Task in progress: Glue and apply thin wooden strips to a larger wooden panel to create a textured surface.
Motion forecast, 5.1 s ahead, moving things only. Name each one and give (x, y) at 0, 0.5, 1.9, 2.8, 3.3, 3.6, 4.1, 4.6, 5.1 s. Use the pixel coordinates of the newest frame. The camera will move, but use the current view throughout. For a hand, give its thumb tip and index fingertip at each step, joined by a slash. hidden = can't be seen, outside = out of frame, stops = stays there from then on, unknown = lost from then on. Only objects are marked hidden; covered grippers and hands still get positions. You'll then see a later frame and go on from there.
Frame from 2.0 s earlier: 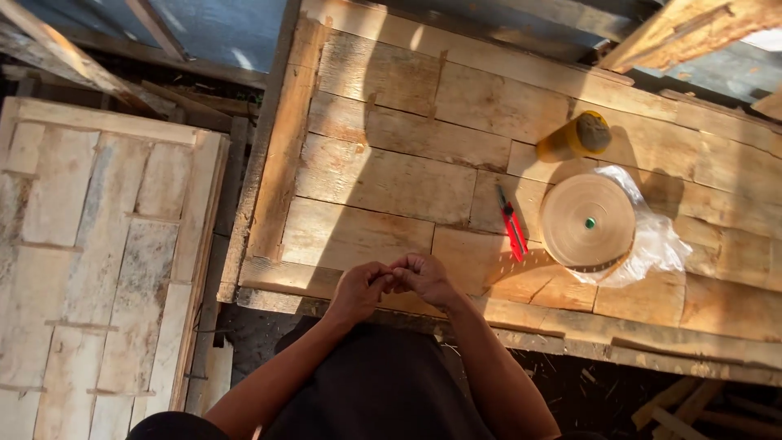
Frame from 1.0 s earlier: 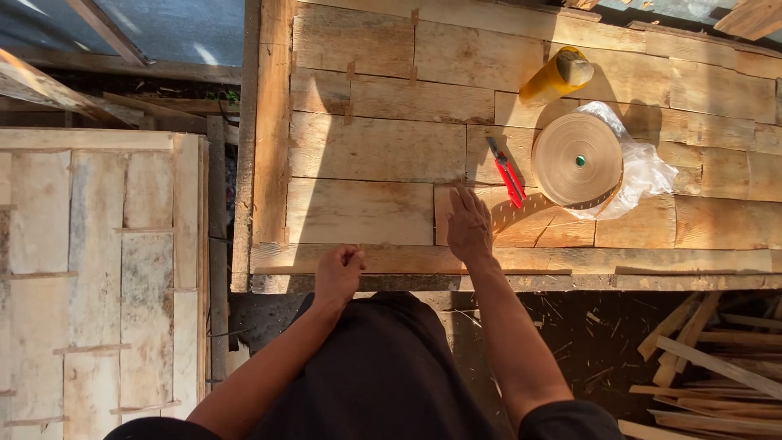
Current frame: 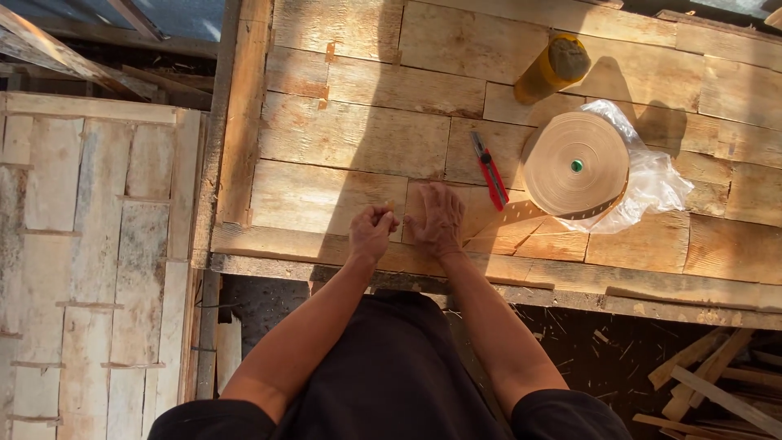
small piece of brown paper tape: (390, 208) (408, 192) (405, 180) (407, 180) stops
left hand: (389, 213)/(393, 211) (406, 197)/(408, 197) (405, 180)/(380, 178) (407, 193)/(379, 192) (407, 250)/(413, 226) (405, 250)/(412, 228) (402, 255)/(410, 228) (394, 241)/(403, 227) (399, 219)/(406, 208)
right hand: (405, 216)/(423, 184) (408, 186)/(410, 183) (404, 170)/(410, 169) (403, 166)/(428, 158) (429, 122)/(419, 129) (422, 128)/(407, 141) (448, 130)/(426, 138) (476, 164)/(452, 162) (375, 243)/(406, 214)

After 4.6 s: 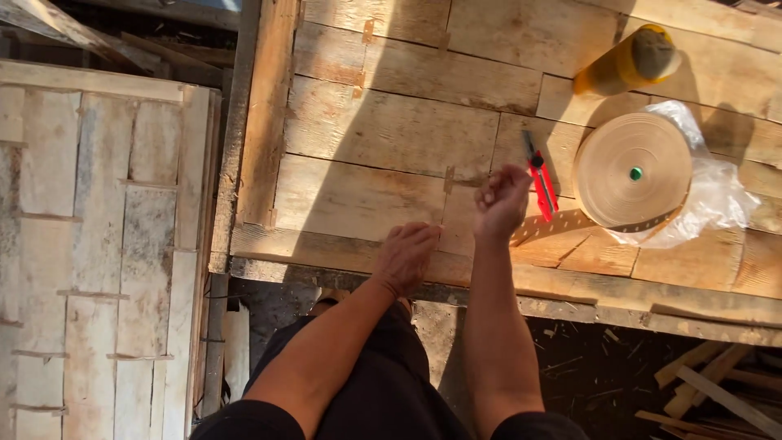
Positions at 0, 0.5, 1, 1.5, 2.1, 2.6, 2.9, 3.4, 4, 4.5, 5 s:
left hand: (429, 253)/(439, 238) (435, 229)/(441, 217) (459, 202)/(458, 154) (457, 193)/(450, 141) (439, 210)/(451, 165) (444, 209)/(462, 166) (441, 201)/(437, 151) (427, 168)/(395, 116) (406, 219)/(428, 176) (389, 263)/(423, 231) (405, 247)/(400, 198)
right hand: (531, 175)/(502, 171) (411, 257)/(445, 226) (408, 255)/(446, 225) (409, 254)/(452, 227) (407, 251)/(449, 223) (411, 251)/(451, 223) (410, 252)/(451, 224) (411, 252)/(452, 225) (413, 255)/(454, 226) stops

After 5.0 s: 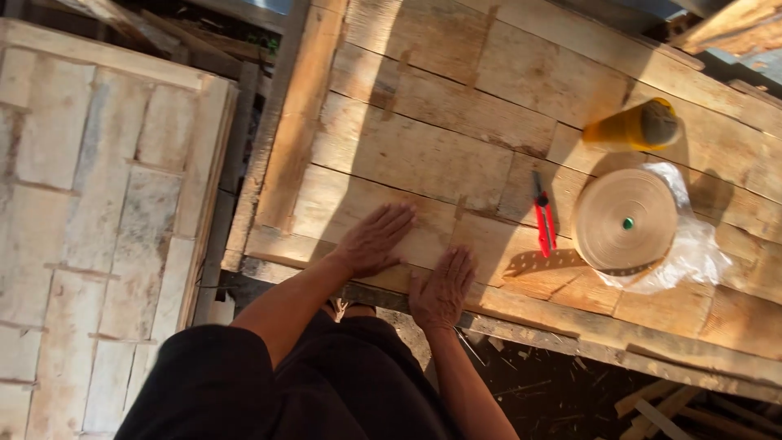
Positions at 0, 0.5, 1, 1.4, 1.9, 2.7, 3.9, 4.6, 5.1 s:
left hand: (408, 260)/(409, 211) (349, 227)/(325, 183) (330, 228)/(319, 191) (270, 225)/(252, 193) (261, 215)/(243, 181) (248, 204)/(242, 186) (263, 175)/(251, 155) (293, 164)/(299, 132) (298, 166)/(300, 135)
right hand: (416, 272)/(456, 247) (392, 269)/(430, 243) (322, 285)/(342, 246) (329, 243)/(368, 212) (282, 236)/(308, 188) (277, 199)/(272, 171) (276, 205)/(281, 159) (315, 133)/(321, 92) (343, 106)/(337, 75)

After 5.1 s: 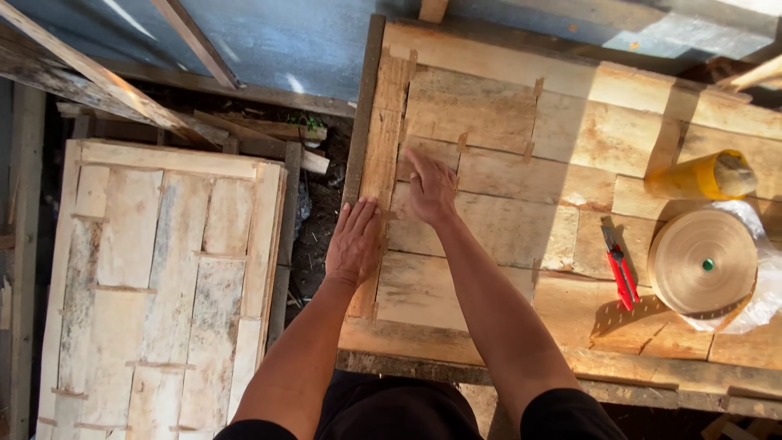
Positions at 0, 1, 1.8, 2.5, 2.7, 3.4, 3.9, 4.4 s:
left hand: (378, 236)/(378, 208) (379, 229)/(376, 201) (360, 219)/(353, 195) (368, 218)/(366, 217) (365, 223)/(364, 213) (392, 224)/(373, 190) stops
right hand: (415, 176)/(407, 149) (430, 124)/(409, 129) (430, 152)/(406, 162) (395, 206)/(379, 207) (435, 173)/(414, 181) (496, 93)/(475, 104) (486, 91)/(462, 100) (474, 84)/(458, 98)

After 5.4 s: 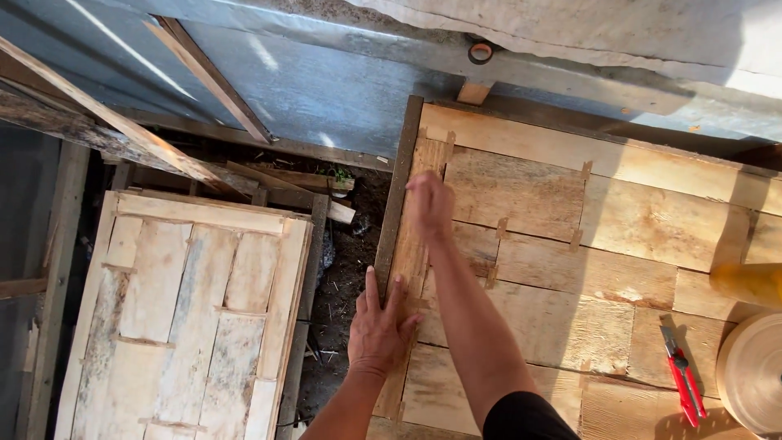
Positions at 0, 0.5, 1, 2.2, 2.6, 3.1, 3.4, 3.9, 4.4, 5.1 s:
right hand: (423, 175)/(411, 190) (448, 96)/(439, 115) (422, 93)/(417, 119) (609, 125)/(588, 143) (630, 161)/(609, 176) (613, 213)/(589, 223) (632, 216)/(608, 225) (531, 196)/(517, 209) (514, 225)/(503, 232) (522, 254)/(499, 263)

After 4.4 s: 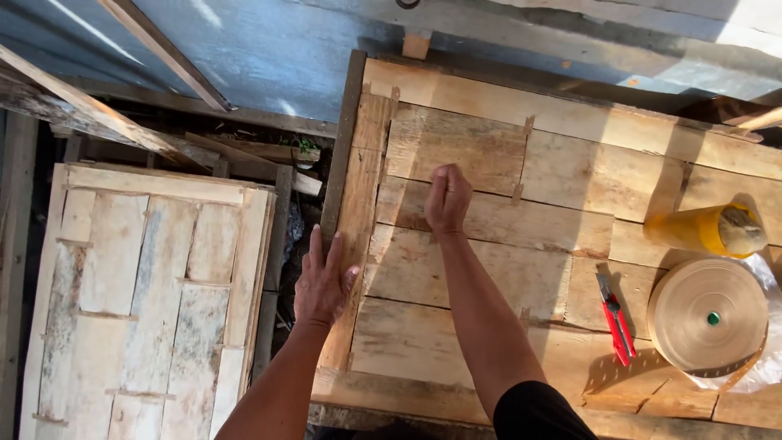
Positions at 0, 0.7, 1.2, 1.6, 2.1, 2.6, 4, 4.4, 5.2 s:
left hand: (359, 260)/(338, 229) (348, 263)/(332, 231) (329, 257)/(320, 227) (325, 255)/(315, 227) (332, 287)/(311, 250) (421, 385)/(407, 331) (383, 415)/(352, 360) (364, 402)/(323, 358) (354, 328)/(343, 295)
right hand: (444, 168)/(438, 178) (456, 200)/(437, 212) (370, 261)/(356, 271) (369, 270)/(384, 238) (395, 386)/(405, 352) (481, 321)/(516, 292) stops

